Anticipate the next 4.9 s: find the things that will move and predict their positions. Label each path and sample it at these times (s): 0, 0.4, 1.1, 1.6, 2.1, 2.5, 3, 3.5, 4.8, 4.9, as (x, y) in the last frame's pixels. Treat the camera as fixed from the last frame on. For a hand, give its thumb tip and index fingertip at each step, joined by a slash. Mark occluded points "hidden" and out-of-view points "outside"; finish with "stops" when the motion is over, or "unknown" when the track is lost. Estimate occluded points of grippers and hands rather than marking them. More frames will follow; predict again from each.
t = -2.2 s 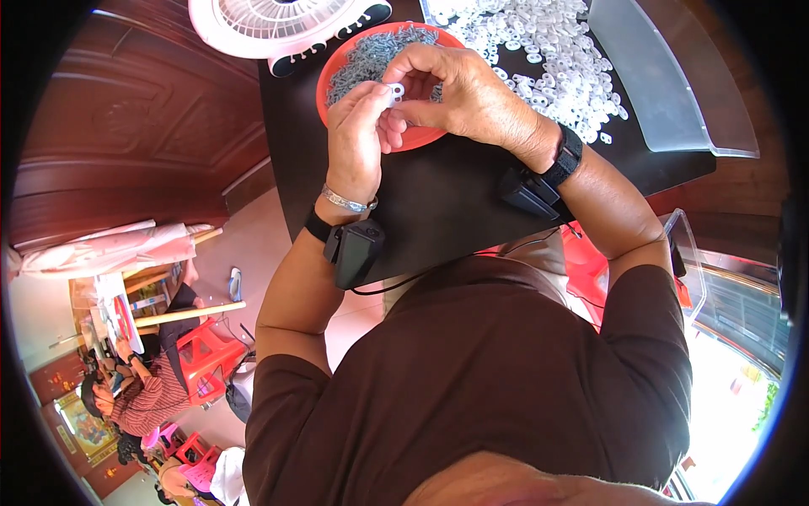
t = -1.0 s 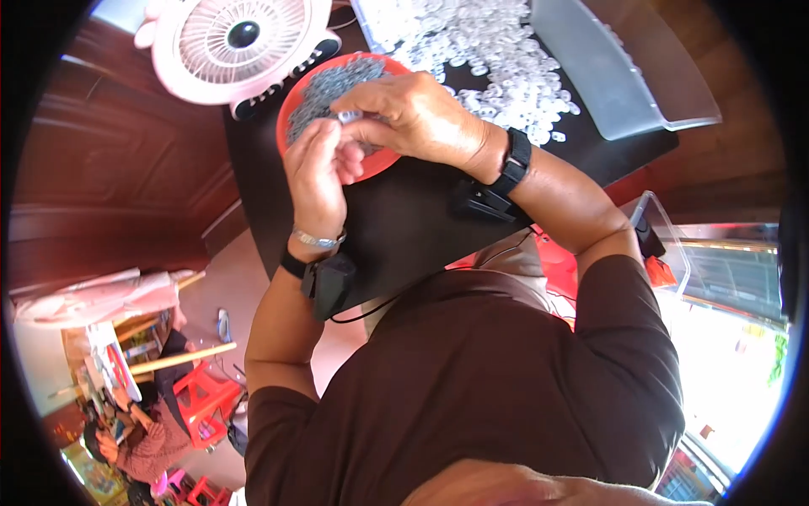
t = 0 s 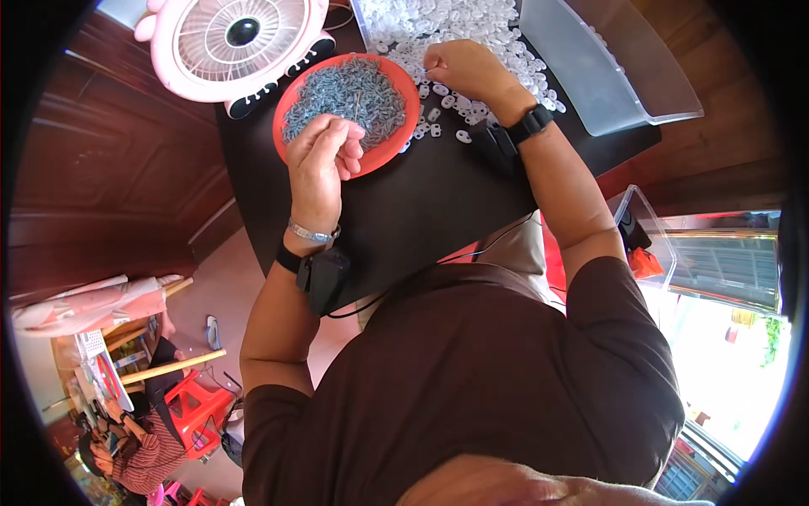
left hand: (336, 121)/(357, 134) (336, 127)/(358, 140) (344, 128)/(360, 141) (343, 130)/(359, 144) (342, 133)/(357, 144) (349, 128)/(367, 139) (352, 125)/(364, 137) (356, 125)/(366, 138) (372, 126)/(372, 135) (368, 127)/(372, 136)
right hand: (430, 71)/(433, 66) (436, 83)/(443, 78) (429, 81)/(427, 79) (434, 76)/(432, 76) (436, 79)/(435, 79) (444, 73)/(441, 70) (450, 67)/(450, 66) (446, 104)/(439, 93) (381, 119)/(372, 113) (378, 121)/(370, 117)

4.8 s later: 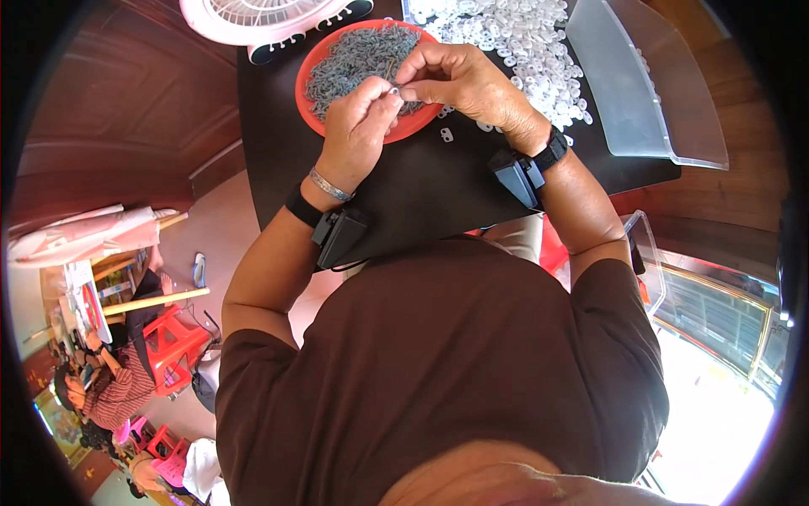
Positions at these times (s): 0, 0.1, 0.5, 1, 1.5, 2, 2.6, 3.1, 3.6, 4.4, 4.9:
red bowl of grey pins: (370, 78) (370, 78) (375, 82) (401, 93) stops
left hand: (396, 97)/(395, 106) (393, 97)/(395, 106) (379, 90)/(386, 100) (378, 89)/(388, 99) (384, 90)/(392, 105) (398, 97)/(402, 107) (391, 96)/(396, 106) (400, 109)/(401, 112) (373, 91)/(386, 104) (379, 91)/(387, 107) (390, 101)/(394, 116)
right hand: (407, 92)/(399, 84) (404, 94)/(396, 88) (426, 98)/(423, 90) (435, 106)/(433, 96) (416, 73)/(431, 77) (404, 75)/(425, 94) (408, 77)/(405, 91) (398, 88)/(412, 102) (398, 99)/(400, 99) (411, 85)/(415, 93) (407, 91)/(407, 91)

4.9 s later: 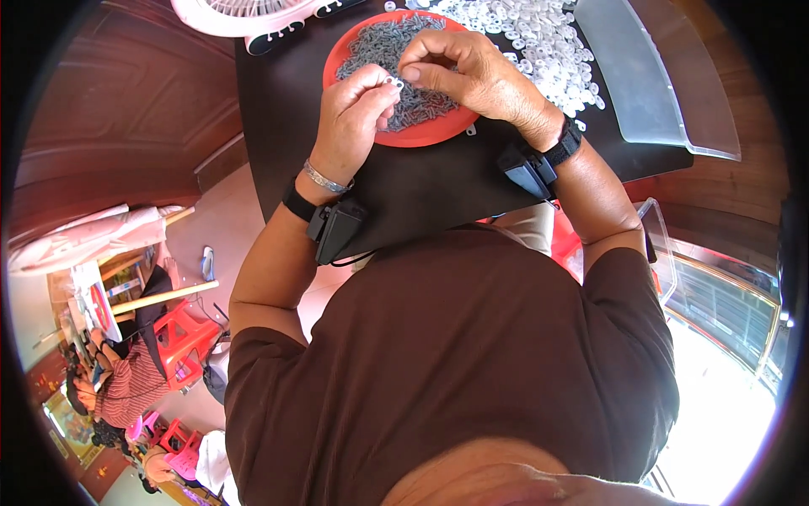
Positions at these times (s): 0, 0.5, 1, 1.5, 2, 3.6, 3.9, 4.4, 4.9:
right hand: (409, 75)/(409, 74) (414, 81)/(410, 76) (416, 81)/(415, 75) (415, 84)/(413, 79) (414, 84)/(412, 80) (499, 58)/(504, 50) (493, 51)/(498, 48) (494, 61)/(503, 55) (461, 26)/(442, 18)

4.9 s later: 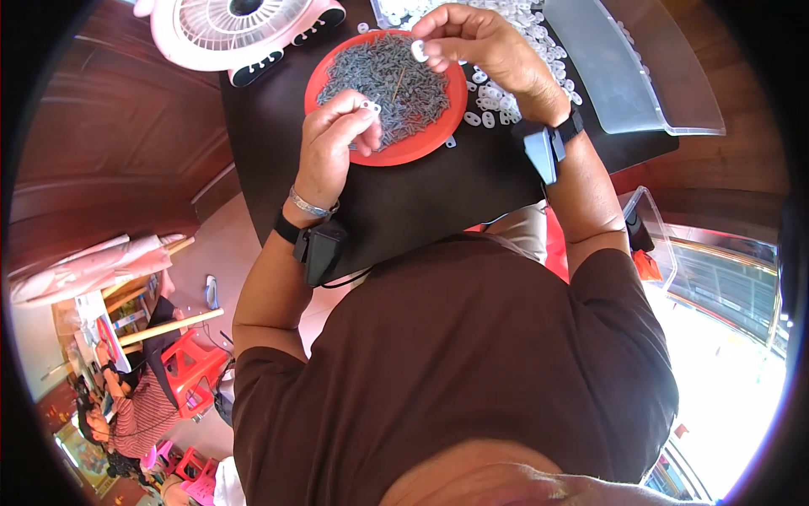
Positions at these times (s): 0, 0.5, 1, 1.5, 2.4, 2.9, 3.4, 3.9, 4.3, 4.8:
white oval plastic cap: (420, 51) (379, 93) (381, 81) (375, 95) (373, 101) (376, 104) hidden hidden hidden hidden
left hand: (365, 108)/(375, 124) (361, 107)/(377, 119) (369, 107)/(375, 121) (370, 109)/(377, 122) (362, 101)/(379, 106) (357, 103)/(377, 116) (353, 101)/(375, 116) (356, 101)/(375, 108) stops
right hand: (429, 41)/(411, 35) (388, 94)/(375, 85) (391, 80)/(384, 75) (388, 92)/(382, 88) (380, 125)/(370, 101) (378, 121)/(371, 102) (374, 114)/(368, 97) outside (488, 59)/(480, 53) (473, 51)/(473, 50)

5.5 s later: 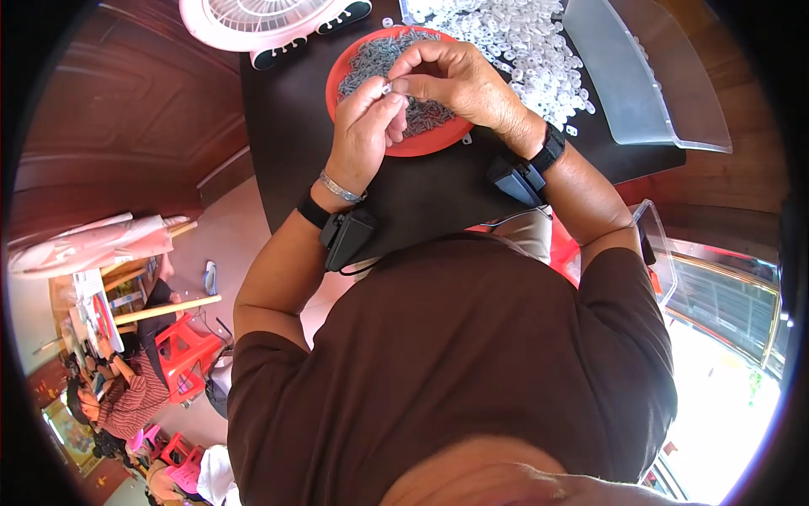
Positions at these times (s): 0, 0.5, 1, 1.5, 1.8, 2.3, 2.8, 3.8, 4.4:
small white plastic plate: (387, 89) (385, 92) (380, 90) (384, 92) (390, 94) (396, 98) (402, 104) (401, 106) (397, 99)
left hand: (396, 93)/(404, 106) (379, 95)/(384, 119) (373, 92)/(377, 119) (380, 94)/(380, 120) (387, 97)/(385, 122) (390, 103)/(392, 121) (398, 110)/(404, 119) (398, 105)/(394, 127) (391, 97)/(388, 121)
right hand: (398, 87)/(393, 82) (417, 106)/(412, 97) (414, 106)/(414, 98) (409, 92)/(403, 86) (407, 74)/(399, 82) (401, 81)/(402, 92) (400, 88)/(402, 94) (416, 70)/(420, 75) (484, 39)/(488, 37)

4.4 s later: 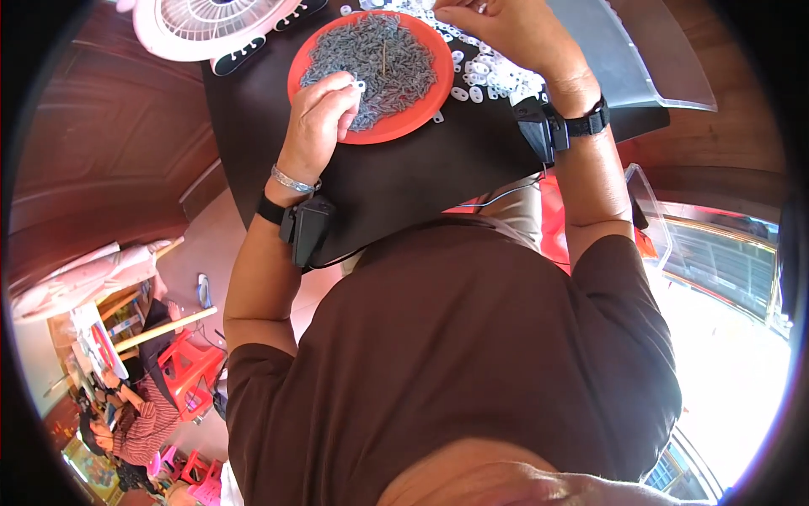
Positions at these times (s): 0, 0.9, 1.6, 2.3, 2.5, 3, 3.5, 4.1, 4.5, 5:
white oval plastic cap: hidden (427, 44) (354, 62) (352, 71) (354, 75) (349, 73) (353, 76) (352, 76) (353, 79) (360, 81)
left hand: (352, 85)/(352, 110) (350, 85)/(351, 111) (350, 83)/(351, 110) (353, 89)/(354, 114) (354, 88)/(358, 112) (346, 80)/(364, 95) (343, 77)/(364, 91) (332, 75)/(348, 84) (333, 77)/(349, 84) (339, 81)/(355, 88)
right hand: (443, 14)/(448, 10) (428, 43)/(426, 44) (360, 56)/(346, 55) (363, 67)/(346, 64) (363, 70)/(347, 67) (361, 93)/(341, 74) (360, 91)/(341, 75) (354, 101)/(332, 72) (356, 99)/(333, 72) (368, 104)/(336, 76)

